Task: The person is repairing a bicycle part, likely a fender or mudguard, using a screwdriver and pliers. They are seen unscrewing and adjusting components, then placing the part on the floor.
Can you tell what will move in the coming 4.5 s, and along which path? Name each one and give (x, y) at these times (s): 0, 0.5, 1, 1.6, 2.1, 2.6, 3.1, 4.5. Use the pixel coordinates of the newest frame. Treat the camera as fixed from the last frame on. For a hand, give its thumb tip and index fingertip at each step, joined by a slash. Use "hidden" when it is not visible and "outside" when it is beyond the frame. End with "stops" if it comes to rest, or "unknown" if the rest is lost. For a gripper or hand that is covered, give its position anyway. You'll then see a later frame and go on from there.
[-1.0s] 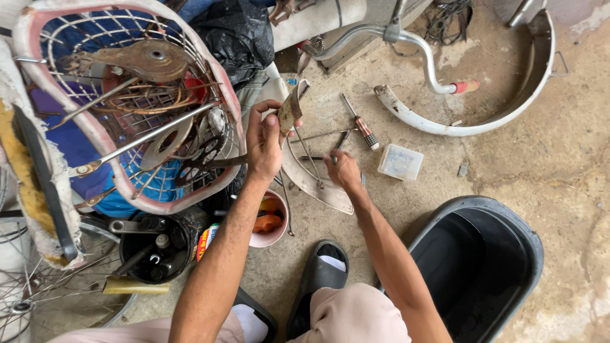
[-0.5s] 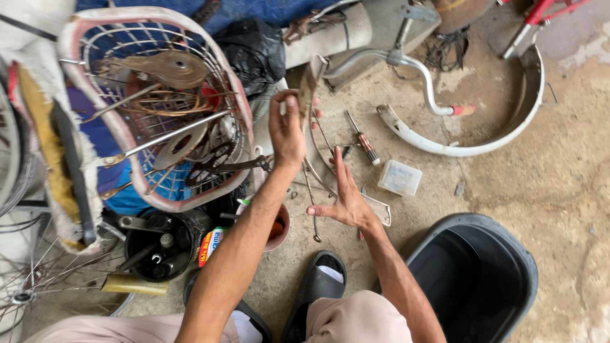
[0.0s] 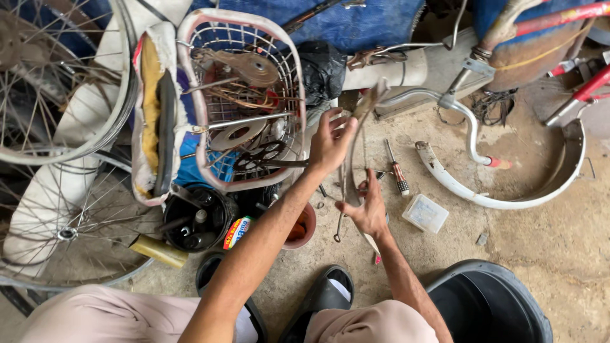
short curved metal fender with wire stays: (350, 164) (351, 162) (351, 169) (373, 210) stops
bicycle rear rack with torn padded seat: (157, 114) (157, 114) (157, 114) (171, 106) (196, 106) (204, 103) (202, 100) (212, 112)
left hand: (351, 123)/(339, 112) (343, 157)/(337, 146) (330, 171)/(322, 161) (171, 137)/(155, 134) (170, 149)/(184, 153) (190, 142)/(188, 143) (187, 132)/(192, 137) (170, 140)/(192, 145)
right hand: (337, 204)/(373, 167) (335, 186)/(374, 167) (341, 182)/(371, 161) (244, 136)/(253, 99) (196, 114)/(211, 102) (217, 101)/(227, 93) (212, 101)/(224, 85) (242, 67)/(243, 63)

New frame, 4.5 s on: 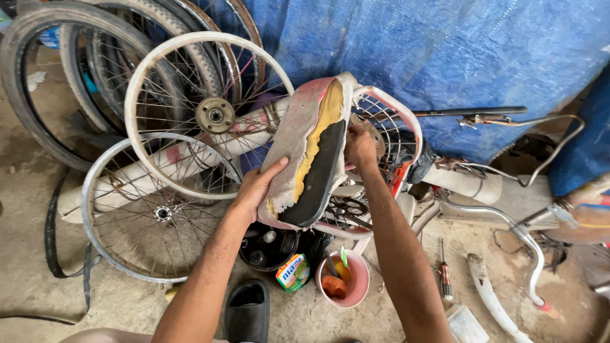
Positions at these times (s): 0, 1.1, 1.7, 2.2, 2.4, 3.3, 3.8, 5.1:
bicycle rear rack with torn padded seat: (307, 152) (258, 119) (320, 138) (458, 139) (505, 165) (541, 209) (526, 246) (461, 280)
left hand: (282, 162)/(282, 171) (214, 136)/(226, 140) (263, 150)/(254, 150) (386, 84)/(400, 151) (420, 123)/(427, 174) (444, 225)/(472, 221) (465, 239)/(463, 238) (440, 251)/(433, 255)
right hand: (348, 132)/(347, 129) (333, 116)/(324, 122) (371, 141)/(364, 134) (586, 145)/(554, 148) outside outside outside/(569, 280) outside

